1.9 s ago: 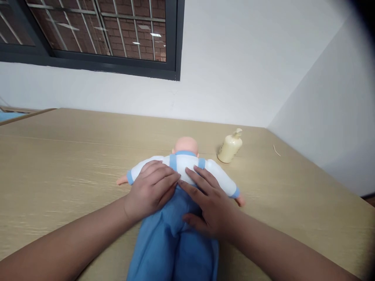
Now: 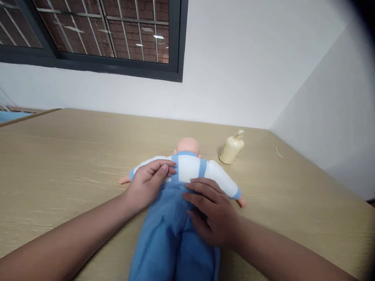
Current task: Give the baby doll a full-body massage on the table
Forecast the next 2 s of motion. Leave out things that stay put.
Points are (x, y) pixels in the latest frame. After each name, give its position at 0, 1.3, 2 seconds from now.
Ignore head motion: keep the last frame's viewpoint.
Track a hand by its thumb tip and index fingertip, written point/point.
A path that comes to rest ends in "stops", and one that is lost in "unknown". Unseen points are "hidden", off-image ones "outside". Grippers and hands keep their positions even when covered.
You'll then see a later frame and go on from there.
left hand: (169, 165)/(175, 167) (184, 201)/(182, 203) (187, 205)/(175, 206)
right hand: (193, 212)/(183, 197) (191, 209)/(185, 190) (190, 224)/(180, 199)

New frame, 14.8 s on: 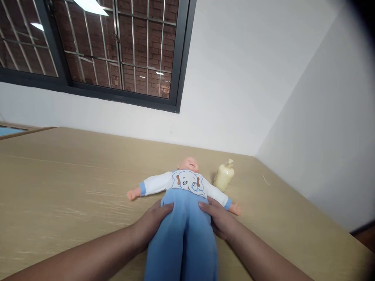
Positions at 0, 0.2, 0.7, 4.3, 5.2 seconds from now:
baby doll in blue and white outfit: (185, 209) (185, 211) (181, 221) (179, 225) (180, 225)
left hand: (176, 202)/(182, 199) (172, 205)/(170, 193) (171, 203)/(173, 204) (182, 166)/(179, 166) (185, 167)/(181, 165)
right hand: (200, 203)/(192, 193) (197, 204)/(190, 194) (197, 222)/(199, 221) (190, 170)/(188, 164) (189, 168)/(188, 164)

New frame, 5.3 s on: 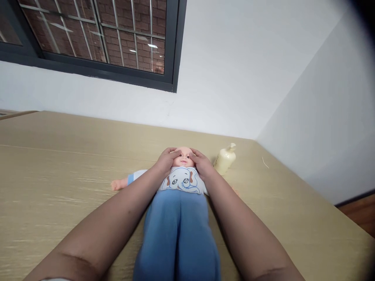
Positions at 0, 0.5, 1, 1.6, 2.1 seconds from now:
baby doll in blue and white outfit: (180, 208) (180, 206) (181, 200) (180, 196) (179, 200)

